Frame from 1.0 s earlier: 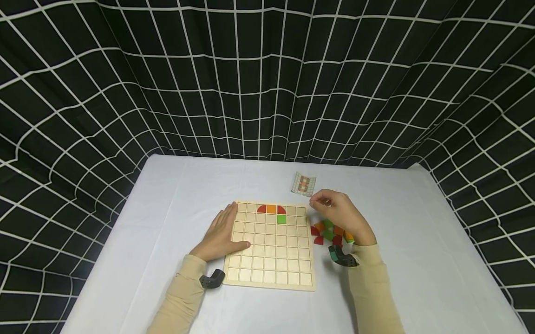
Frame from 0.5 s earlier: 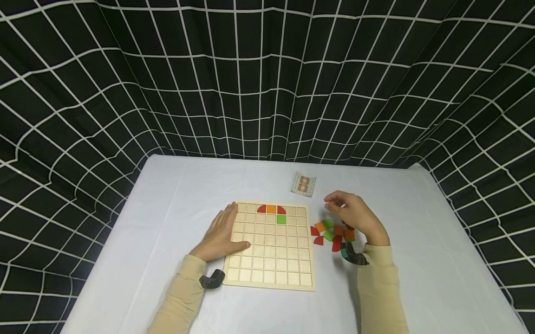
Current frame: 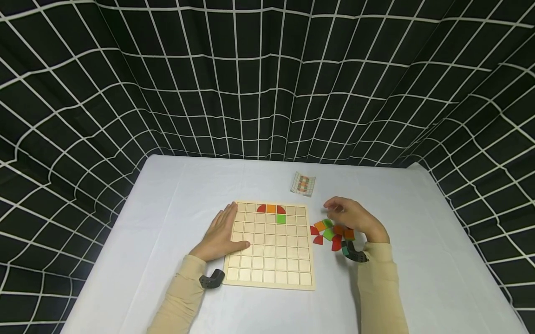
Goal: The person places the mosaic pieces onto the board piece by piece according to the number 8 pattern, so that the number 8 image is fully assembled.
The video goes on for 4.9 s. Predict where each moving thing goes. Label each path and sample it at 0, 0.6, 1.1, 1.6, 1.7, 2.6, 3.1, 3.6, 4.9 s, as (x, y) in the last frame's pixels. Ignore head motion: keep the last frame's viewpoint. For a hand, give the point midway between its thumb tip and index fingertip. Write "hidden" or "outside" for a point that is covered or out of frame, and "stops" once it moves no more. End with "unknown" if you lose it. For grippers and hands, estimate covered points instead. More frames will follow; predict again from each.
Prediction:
green square tile: (328, 223) (328, 223) (326, 220) (324, 217) (324, 217) (323, 202) (315, 195) (305, 193) (271, 189)
right hand: (331, 214) (329, 221) (329, 223) (327, 219) (327, 219) (330, 201) (325, 194) (315, 194) (281, 189)

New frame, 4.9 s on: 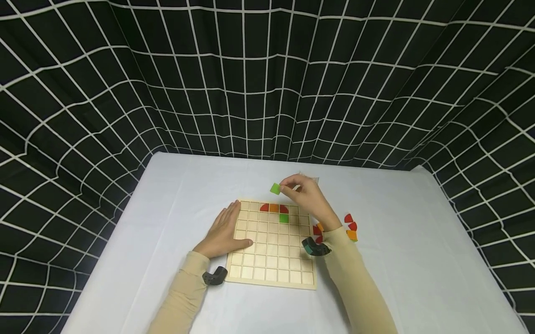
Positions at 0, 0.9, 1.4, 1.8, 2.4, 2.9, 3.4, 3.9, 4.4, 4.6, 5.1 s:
green square tile: (275, 188) (265, 205) (264, 212) (263, 214) stops
right hand: (285, 188) (274, 203) (271, 210) (270, 212) (271, 216) (271, 215) (271, 215) (281, 204) (296, 195) (304, 194) (317, 196)

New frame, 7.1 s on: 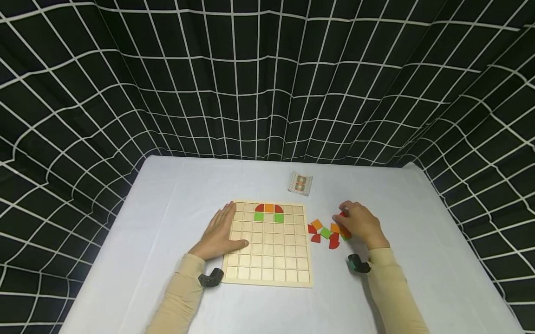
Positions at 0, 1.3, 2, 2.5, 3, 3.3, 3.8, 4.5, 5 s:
red quarter-circle tile: (344, 213) (330, 198) (321, 197) (307, 200) (296, 204) (292, 208) (285, 216) (279, 226) (278, 227)
right hand: (342, 214) (333, 200) (328, 197) (316, 199) (306, 204) (301, 207) (294, 214) (288, 223) (286, 226)

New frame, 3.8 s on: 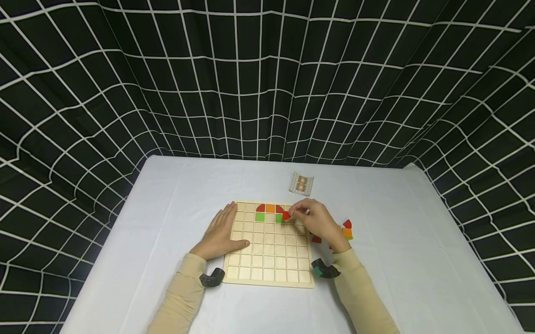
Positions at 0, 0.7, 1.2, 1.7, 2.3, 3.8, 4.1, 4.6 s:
red quarter-circle tile: (286, 216) (281, 226) stops
right hand: (295, 214) (289, 223) (287, 226) (286, 226) (287, 223) (350, 206) (354, 213) (353, 222)

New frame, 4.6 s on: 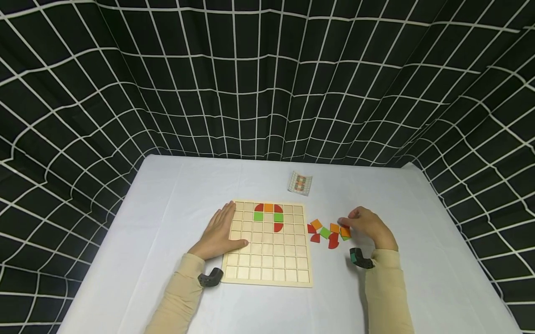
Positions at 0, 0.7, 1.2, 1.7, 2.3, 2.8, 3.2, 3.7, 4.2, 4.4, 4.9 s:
red quarter-circle tile: (345, 225) (346, 224) (347, 222) (344, 215) (333, 211) (315, 205) (303, 198) (284, 192) (270, 198) (265, 203) (260, 212)
right hand: (352, 222) (350, 224) (354, 222) (351, 215) (340, 209) (325, 206) (313, 197) (293, 193) (279, 199) (275, 202) (269, 213)

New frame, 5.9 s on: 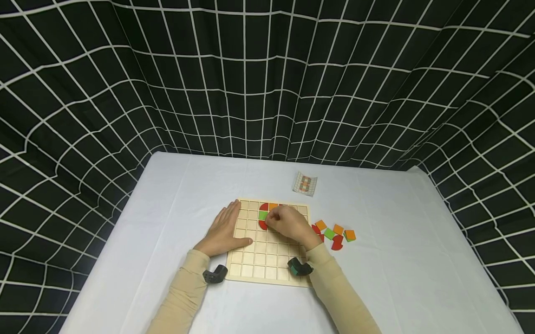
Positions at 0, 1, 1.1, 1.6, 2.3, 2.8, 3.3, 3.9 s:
right hand: (271, 223) (274, 219) (277, 216) (290, 201) (310, 203) (320, 212) (323, 219) (324, 225)

